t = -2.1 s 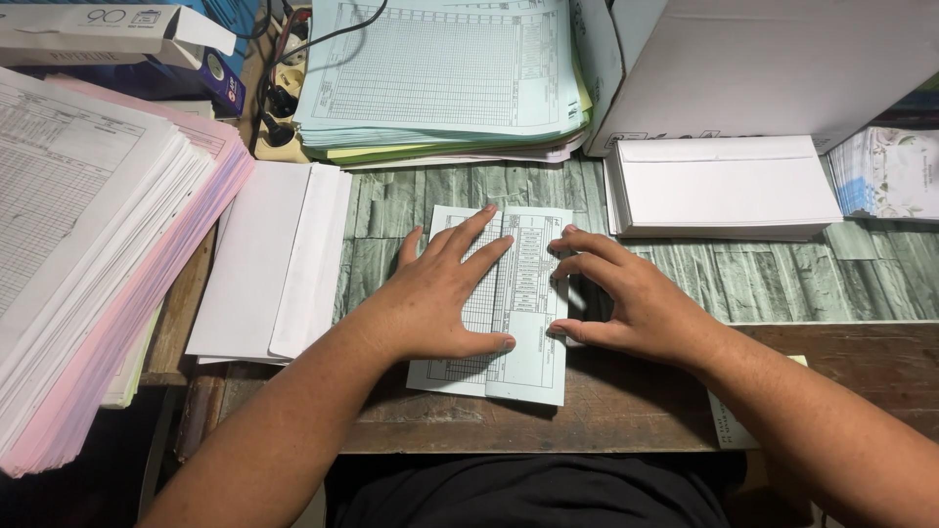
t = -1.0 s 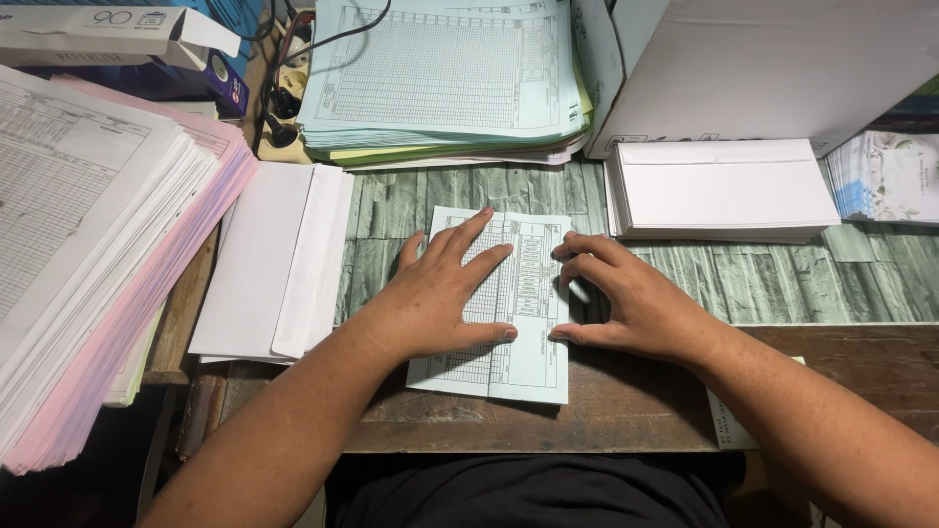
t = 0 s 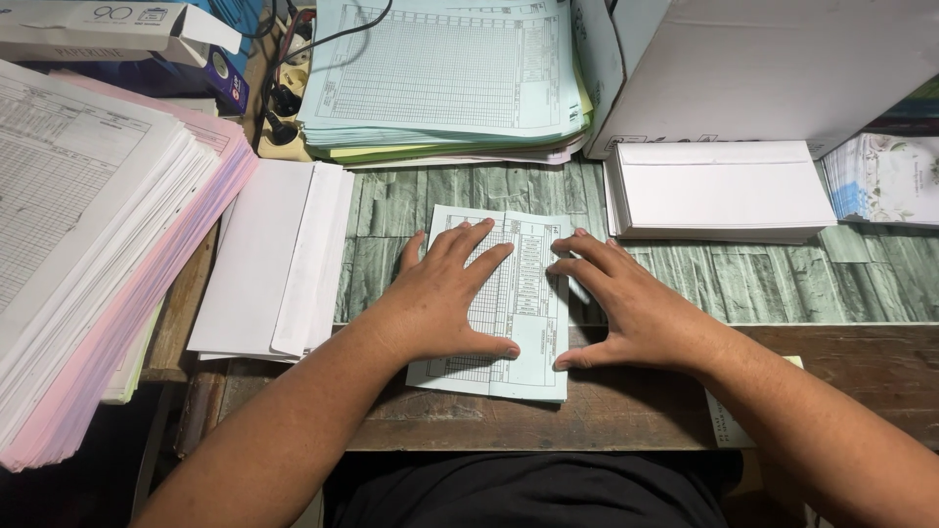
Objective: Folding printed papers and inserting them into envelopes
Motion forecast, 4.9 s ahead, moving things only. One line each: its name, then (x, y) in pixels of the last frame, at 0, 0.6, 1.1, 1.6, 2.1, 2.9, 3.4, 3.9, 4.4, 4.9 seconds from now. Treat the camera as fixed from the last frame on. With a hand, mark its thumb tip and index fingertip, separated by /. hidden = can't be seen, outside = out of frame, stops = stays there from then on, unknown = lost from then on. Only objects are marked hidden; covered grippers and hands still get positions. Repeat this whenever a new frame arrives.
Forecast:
light blue printed paper: (491, 304) (492, 306) (491, 305) (493, 305) (500, 293) (501, 280) (496, 288) (527, 290) (528, 292) (532, 296)
left hand: (515, 352)/(508, 249) (519, 373)/(505, 249) (515, 374)/(508, 244) (522, 372)/(506, 244) (531, 360)/(512, 205) (489, 251)/(453, 222) (455, 252)/(433, 213) (510, 268)/(507, 232) (523, 276)/(534, 263) (536, 306)/(535, 240)
right hand: (554, 373)/(551, 273) (556, 387)/(552, 271) (579, 491)/(536, 375) (526, 296)/(549, 214) (554, 272)/(594, 181) (597, 303)/(567, 299) (560, 299)/(551, 270) (565, 302)/(557, 267) (561, 304)/(552, 271) (568, 326)/(563, 223)

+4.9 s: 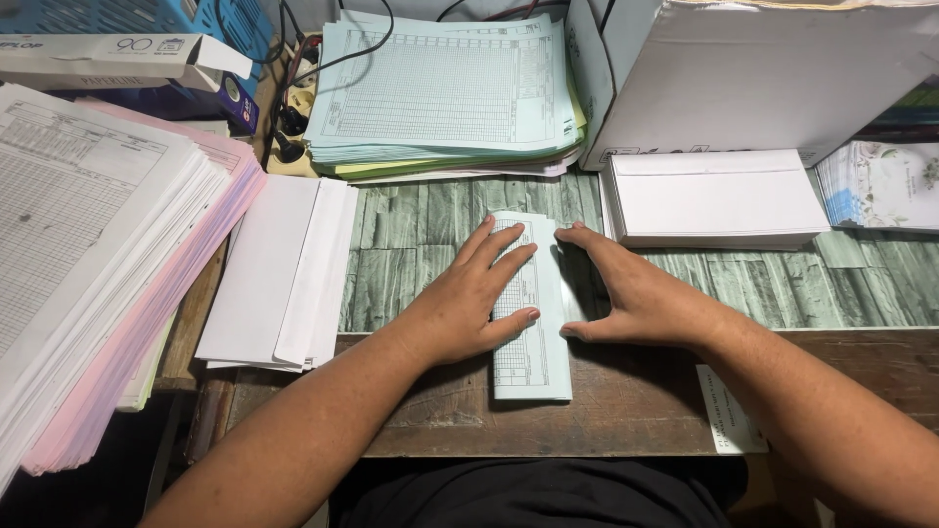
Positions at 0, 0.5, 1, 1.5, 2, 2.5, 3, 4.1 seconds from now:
left hand: (533, 314)/(532, 251) (539, 319)/(541, 258) (540, 320)/(541, 263) (539, 322)/(540, 268) (540, 322)/(540, 265) (541, 322)/(539, 263) (540, 324)/(538, 261) (572, 374)/(532, 258)
right hand: (565, 334)/(559, 234) (564, 343)/(558, 233) (567, 345)/(558, 239) (568, 350)/(556, 253) (559, 349)/(550, 251) (555, 346)/(546, 252) (546, 354)/(541, 253) (549, 352)/(544, 251)

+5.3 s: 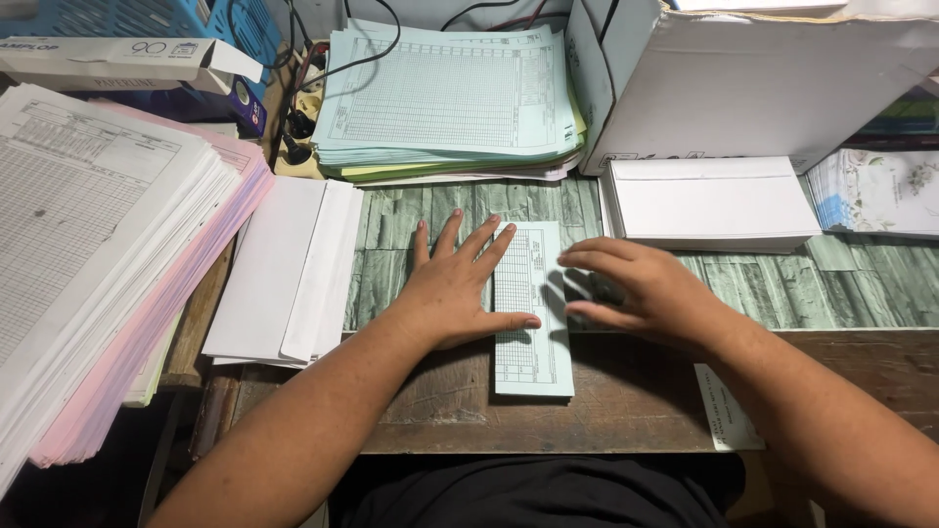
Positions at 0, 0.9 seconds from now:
left hand: (539, 327)/(514, 229) (552, 338)/(542, 257)
right hand: (572, 307)/(562, 264) (689, 226)/(690, 214)

